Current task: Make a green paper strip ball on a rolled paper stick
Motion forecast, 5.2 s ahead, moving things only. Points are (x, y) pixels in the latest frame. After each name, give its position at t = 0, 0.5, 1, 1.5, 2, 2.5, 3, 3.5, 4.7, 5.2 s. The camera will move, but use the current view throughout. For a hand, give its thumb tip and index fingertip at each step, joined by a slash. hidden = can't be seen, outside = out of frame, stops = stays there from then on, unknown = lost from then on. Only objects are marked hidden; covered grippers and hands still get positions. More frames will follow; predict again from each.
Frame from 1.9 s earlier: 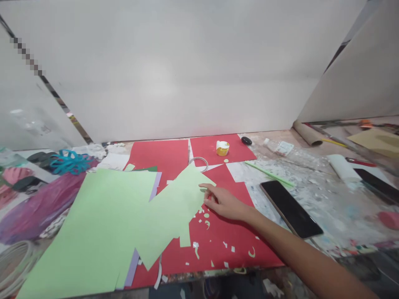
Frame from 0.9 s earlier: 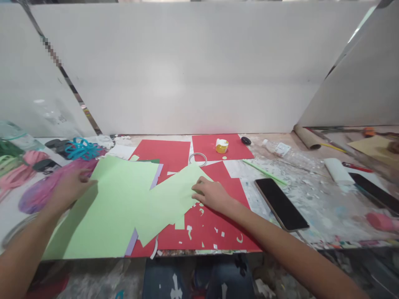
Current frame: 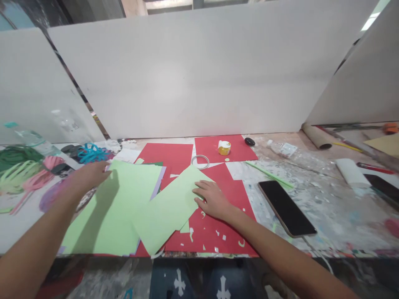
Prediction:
dark green paper sheet: (156, 164) (159, 164) (160, 164) (158, 164) (155, 159) (150, 148) (147, 125) (209, 161) (207, 173) (222, 162)
cut light green paper sheet: (171, 208) (171, 209) (171, 209) (171, 209) (171, 209) (171, 209) (171, 209) (171, 209) (171, 209) (166, 218)
stack of light green and lilac paper: (112, 208) (98, 203) (98, 203) (122, 215) (123, 210) (125, 202) (92, 215) stops
left hand: (114, 172)/(113, 169) (163, 164)/(163, 161) (161, 160)/(160, 157) (160, 164)/(160, 162) (155, 158)/(156, 160) (148, 146)/(149, 146) (133, 92)/(132, 88) (197, 185)/(204, 184) (157, 190)/(165, 184) (168, 210)/(164, 188)
right hand: (197, 198)/(193, 193) (198, 203)/(194, 196) (198, 203)/(193, 197) (196, 201)/(194, 197) (196, 201)/(194, 196) (196, 202)/(195, 197) (193, 205)/(190, 187) (223, 167)/(223, 163) (221, 165)/(219, 162) (235, 156)/(234, 152)

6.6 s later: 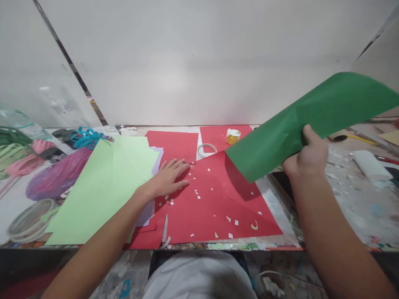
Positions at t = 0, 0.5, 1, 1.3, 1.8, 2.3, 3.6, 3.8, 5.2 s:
dark green paper sheet: (299, 129) (246, 179) (208, 214) (203, 218) (206, 226) (205, 200) (189, 230) (193, 235) (187, 242)
clear plastic ruler: (182, 169) (182, 167) (188, 165) (191, 164) (197, 162) (170, 152) (205, 201) (208, 212) (209, 204)
left hand: (189, 182)/(192, 166) (181, 175)/(184, 166) (175, 173)/(169, 174) (176, 166)/(176, 163) (187, 169)/(189, 167) (173, 152)/(174, 151) (206, 208)/(199, 176) (210, 215)/(202, 181) (216, 208)/(209, 177)

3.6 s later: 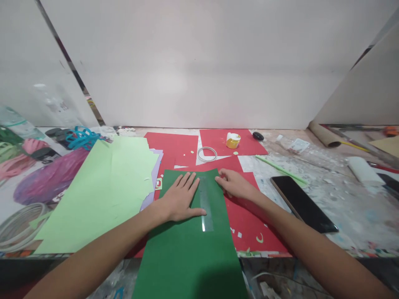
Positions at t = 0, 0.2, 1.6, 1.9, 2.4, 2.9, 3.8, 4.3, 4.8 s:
dark green paper sheet: (190, 237) (195, 242) (189, 251) stops
clear plastic ruler: (206, 205) (208, 217) (210, 209) (212, 209) (217, 209) stops
left hand: (208, 214)/(200, 180) (212, 221)/(203, 185) (217, 213)/(210, 181) (220, 212)/(212, 180) (217, 214)/(217, 183) (218, 213)/(217, 184) (221, 219)/(217, 185) stops
right hand: (216, 179)/(221, 183) (217, 186)/(220, 191) (216, 180)/(223, 188) stops

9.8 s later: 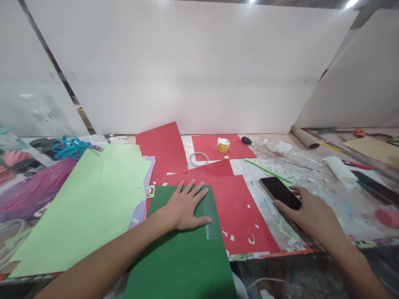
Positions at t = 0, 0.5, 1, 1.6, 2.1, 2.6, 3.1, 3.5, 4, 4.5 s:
right hand: (278, 200)/(289, 190) (274, 196)/(294, 186) (208, 184)/(210, 177) (220, 182)/(215, 185) (217, 182)/(213, 181) (218, 172)/(217, 168) (213, 173)/(213, 172) (210, 180)/(211, 177) (213, 186)/(209, 182) (214, 186)/(210, 180)

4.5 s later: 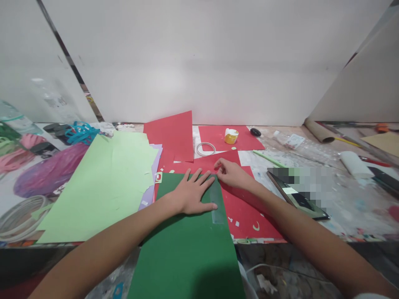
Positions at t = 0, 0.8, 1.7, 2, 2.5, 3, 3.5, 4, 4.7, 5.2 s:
right hand: (220, 175)/(216, 169) (219, 174)/(214, 169) (219, 175)/(215, 169) (222, 176)/(217, 171) (221, 179)/(217, 172) (222, 179)/(218, 174) (221, 181)/(220, 174) (222, 183)/(220, 176) (222, 186)/(220, 178) (222, 190)/(222, 181)

